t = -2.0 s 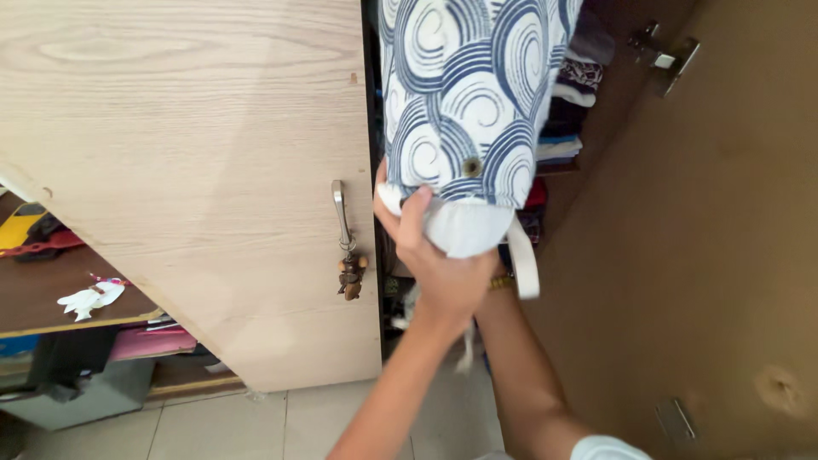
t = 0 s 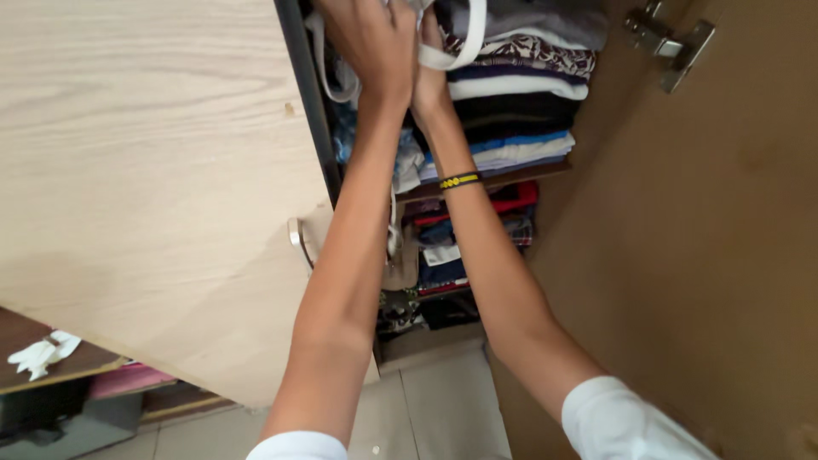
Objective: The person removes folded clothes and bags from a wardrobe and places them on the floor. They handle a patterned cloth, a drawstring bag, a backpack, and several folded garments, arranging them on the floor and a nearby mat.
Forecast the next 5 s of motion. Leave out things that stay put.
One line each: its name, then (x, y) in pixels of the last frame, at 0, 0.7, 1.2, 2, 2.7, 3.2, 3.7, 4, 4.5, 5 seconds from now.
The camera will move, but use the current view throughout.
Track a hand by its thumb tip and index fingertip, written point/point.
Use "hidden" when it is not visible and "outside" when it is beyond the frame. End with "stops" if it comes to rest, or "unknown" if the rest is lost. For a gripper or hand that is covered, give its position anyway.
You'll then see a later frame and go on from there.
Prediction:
blue and white patterned drawstring bag: (403, 13) (370, 92) (380, 92) (389, 43) (381, 44) (377, 26) (383, 48) (390, 22) (377, 16) outside
right hand: (413, 36)/(413, 8) (363, 244)/(385, 211) (397, 261)/(397, 246) (395, 97)/(392, 107) (398, 105)/(385, 104) (381, 116)/(374, 103) (404, 138)/(399, 125) (390, 109)/(389, 108) (448, 163)/(434, 147) (428, 124)/(437, 111)

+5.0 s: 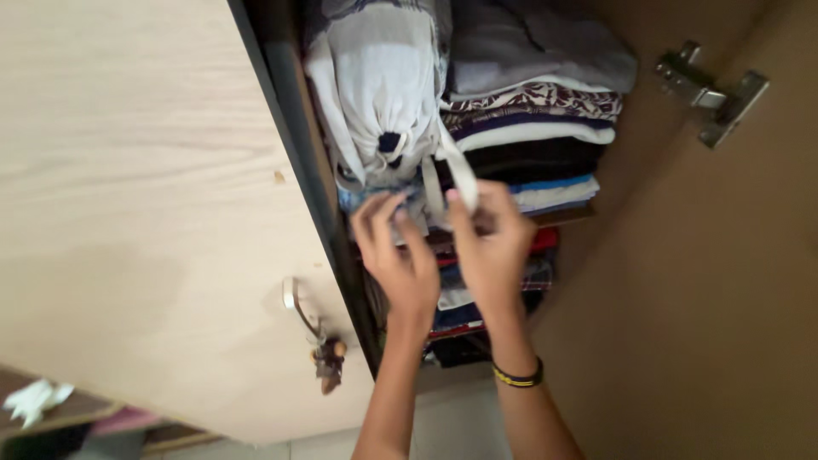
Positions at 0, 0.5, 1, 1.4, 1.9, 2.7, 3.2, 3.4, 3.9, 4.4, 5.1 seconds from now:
blue and white patterned drawstring bag: (377, 64) (378, 65) (394, 67) (404, 67) (412, 87) hidden hidden hidden hidden hidden hidden
small brown backpack: (384, 324) (384, 324) (384, 324) (384, 324) (384, 324) (384, 324) (384, 324) (446, 218) (473, 242) (441, 416) outside
left hand: (401, 210)/(397, 191) (391, 173)/(394, 162) (381, 144)/(366, 139) (414, 172)/(381, 144) (430, 218)/(417, 196) (461, 221)/(444, 202) (457, 243)/(424, 224) (469, 247)/(406, 224) (468, 260)/(426, 235) (444, 422)/(422, 429) outside
right hand: (445, 192)/(453, 176) (425, 174)/(435, 159) (396, 137)/(396, 127) (380, 157)/(380, 129) (496, 184)/(477, 184) (537, 240)/(535, 223) (538, 239)/(533, 233) (534, 260)/(528, 254) (520, 294)/(510, 287) (456, 402)/(430, 395) outside

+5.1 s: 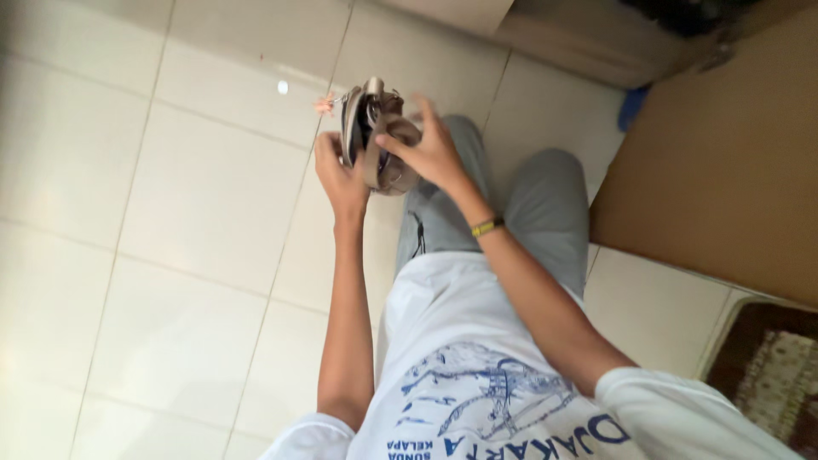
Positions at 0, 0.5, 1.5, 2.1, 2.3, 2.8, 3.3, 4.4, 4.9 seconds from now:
small brown backpack: (380, 141) (373, 127) (373, 136) (346, 48) (329, 59) stops
small white scrap: hidden hidden hidden hidden hidden (433, 114) (417, 88) hidden hidden
left hand: (360, 149)/(348, 147) (325, 126)/(313, 120) (353, 117)/(329, 116) (364, 58)/(358, 64) (409, 108)/(415, 109) (434, 141)/(432, 115) (458, 107)/(450, 71) unknown
right hand: (391, 138)/(418, 104) (402, 114)/(417, 105) (406, 115)/(406, 108) (532, 134)/(534, 133) (525, 136)/(523, 134) (478, 140)/(479, 134) (535, 99)/(541, 85) unknown

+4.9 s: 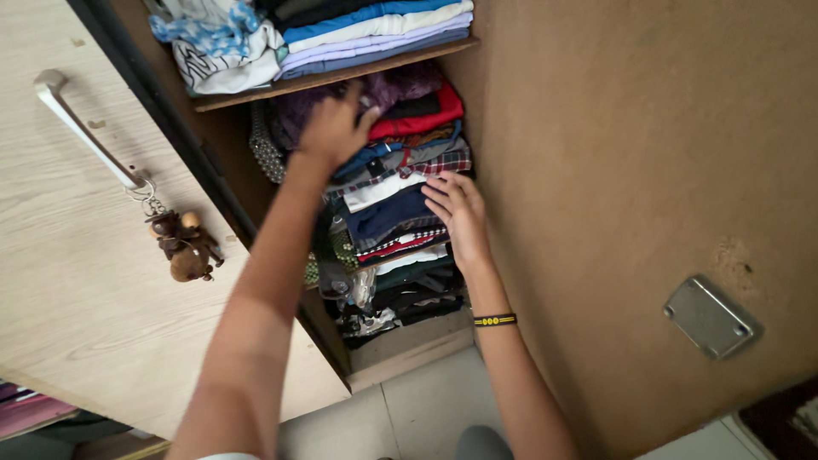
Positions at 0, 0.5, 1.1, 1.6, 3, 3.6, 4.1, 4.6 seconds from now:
folded clothes stack with purple floral top: (377, 105) (372, 90) (374, 97) (372, 119) outside outside outside outside
left hand: (373, 112)/(360, 85) (368, 118)/(366, 77) (361, 125)/(362, 83) (393, 136)/(393, 119) outside outside outside outside
right hand: (452, 181)/(441, 174) (426, 132)/(411, 123) (434, 126)/(407, 122) (442, 122)/(414, 107) outside/(369, 428) outside outside outside

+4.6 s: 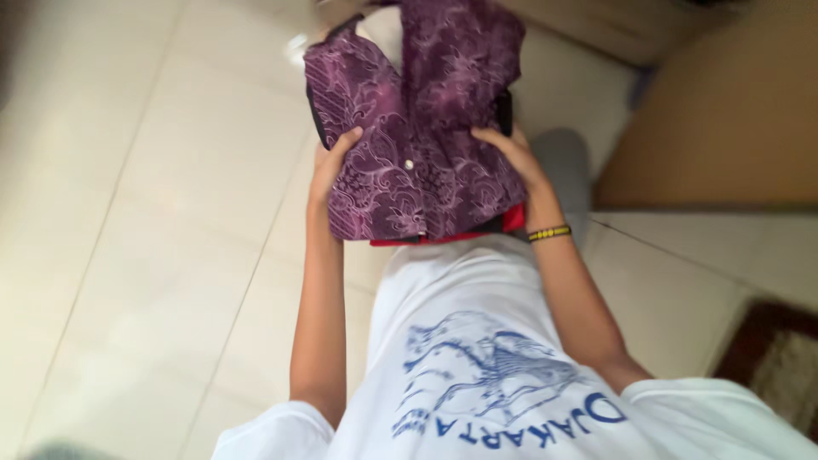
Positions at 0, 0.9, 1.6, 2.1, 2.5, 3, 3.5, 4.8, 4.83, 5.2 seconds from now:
folded clothes stack with purple floral top: (415, 128) (294, 168) hidden hidden hidden hidden hidden (341, 233) stops
folded clothes stack with orange batik top: hidden hidden hidden hidden outside hidden hidden (552, 131) (530, 134) (271, 124)
left hand: (355, 133)/(354, 120) (294, 211)/(281, 210) outside unknown
right hand: (474, 133)/(478, 105) (340, 153)/(328, 119) outside outside outside unknown

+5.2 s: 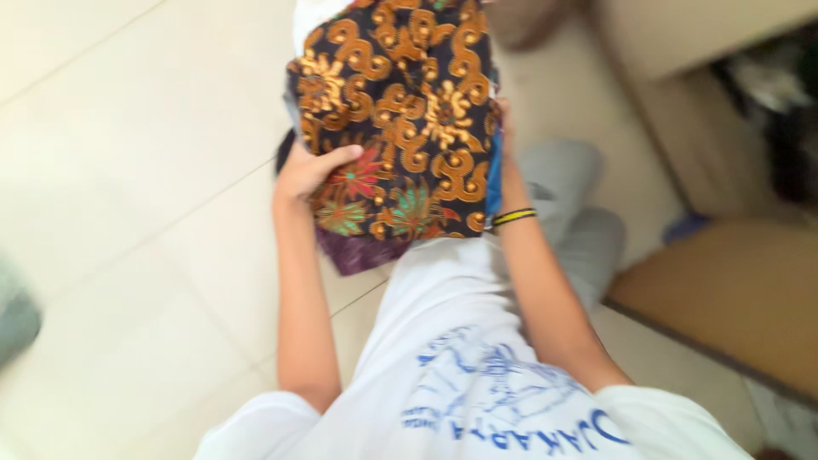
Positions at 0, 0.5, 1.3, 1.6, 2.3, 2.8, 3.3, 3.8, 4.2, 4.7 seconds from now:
folded clothes stack with orange batik top: (394, 115) (345, 198) hidden hidden hidden (515, 202) hidden hidden hidden hidden
dark belt: (708, 124) (708, 124) (708, 124) (707, 123) (728, 111) hidden hidden hidden hidden hidden
left hand: (357, 159)/(348, 131) (337, 239)/(311, 230) (755, 171)/(767, 146) (816, 153)/(788, 129) outside/(816, 144) (795, 193)/(779, 194) outside outside outside outside
right hand: (482, 128)/(440, 131) (409, 201)/(413, 201) outside outside outside/(809, 183) outside outside outside outside outside

